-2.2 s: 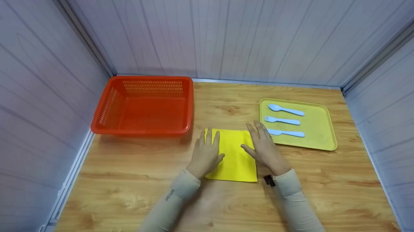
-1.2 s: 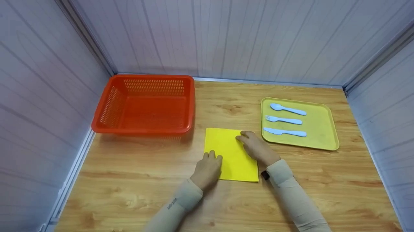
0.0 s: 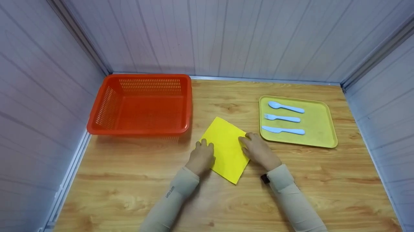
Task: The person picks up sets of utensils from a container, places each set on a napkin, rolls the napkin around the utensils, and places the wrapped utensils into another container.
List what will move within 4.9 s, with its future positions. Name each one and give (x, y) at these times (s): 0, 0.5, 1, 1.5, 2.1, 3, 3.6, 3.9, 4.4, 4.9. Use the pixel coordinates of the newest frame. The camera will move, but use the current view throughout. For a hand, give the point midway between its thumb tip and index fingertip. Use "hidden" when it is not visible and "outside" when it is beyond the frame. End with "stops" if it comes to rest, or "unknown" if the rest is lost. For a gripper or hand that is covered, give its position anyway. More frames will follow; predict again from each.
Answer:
pale blue plastic knife: (283, 130) (283, 130) (283, 130) (283, 130) (283, 130) (283, 130) (283, 130) (283, 131) (283, 129) (272, 126)
left hand: (209, 151) (207, 147) (208, 146) (208, 145) (208, 145) (253, 143) (263, 142) (262, 143) (260, 142) (236, 141)
right hand: (239, 142) (239, 144) (239, 144) (239, 144) (240, 144) (273, 129) (283, 128) (282, 128) (283, 128) (273, 125)

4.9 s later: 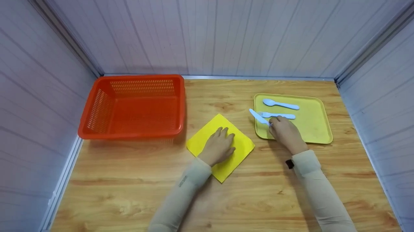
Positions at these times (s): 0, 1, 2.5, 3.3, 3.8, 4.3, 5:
pale blue plastic knife: (267, 124) (231, 128) (215, 131) stops
left hand: (232, 140) (205, 149) (205, 150) (205, 150) (207, 146) (228, 143) (259, 138)
right hand: (268, 123) (230, 128) (214, 133) (213, 132) (215, 128) (236, 121) (270, 114)

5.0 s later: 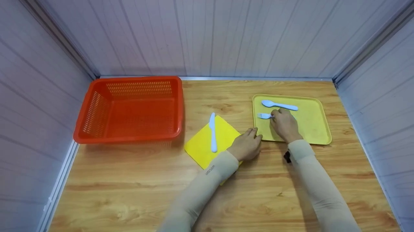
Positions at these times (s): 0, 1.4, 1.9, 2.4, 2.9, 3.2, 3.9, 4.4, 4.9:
pale blue plastic fork: (274, 116) (262, 114) (245, 121) (229, 126) (221, 131) stops
left hand: (258, 140) (252, 139) (232, 140) (211, 143) (206, 147) (206, 148) (206, 149) (206, 148) (223, 142)
right hand: (269, 115) (260, 113) (243, 119) (227, 124) (219, 128) (218, 129) (217, 128) (217, 128) (230, 122)

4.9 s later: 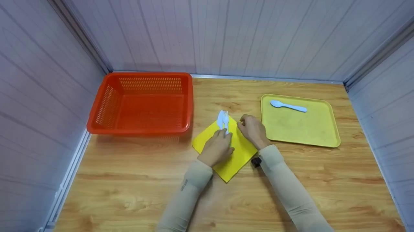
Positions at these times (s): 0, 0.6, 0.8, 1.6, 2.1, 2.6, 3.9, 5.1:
pale blue plastic spoon: (289, 106) (289, 106) (288, 105) (288, 105) (281, 102) (264, 113) (233, 129) (233, 126)
left hand: (230, 139) (263, 144) (267, 145) (266, 144) (246, 136) (219, 134) (211, 144) (212, 154)
right hand: (238, 121) (276, 111) (285, 109) (287, 104) (280, 103) (263, 115) (232, 129) (239, 139)

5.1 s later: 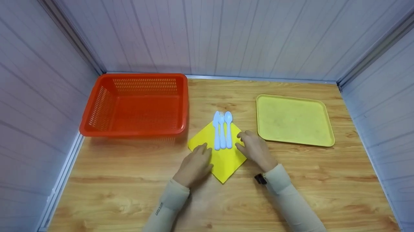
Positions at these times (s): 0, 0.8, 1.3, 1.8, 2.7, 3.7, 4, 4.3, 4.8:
yellow napkin: (223, 148) (222, 149) (222, 146) (222, 142) (221, 137) stops
left hand: (209, 155) (206, 162) (204, 152) (203, 147) (200, 141) (206, 144) (220, 144) (227, 147) (227, 147)
right hand: (235, 140) (233, 159) (234, 154) (235, 153) (238, 141) (232, 141) stops

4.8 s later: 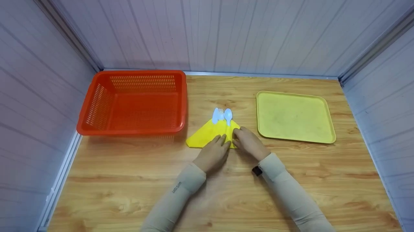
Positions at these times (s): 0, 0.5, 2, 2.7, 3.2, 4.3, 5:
left hand: (227, 144) (227, 144) (227, 145) (227, 145) (227, 147) (219, 151) (214, 154)
right hand: (232, 138) (235, 132) (239, 138) (229, 133) (228, 134) (223, 137) (218, 140)

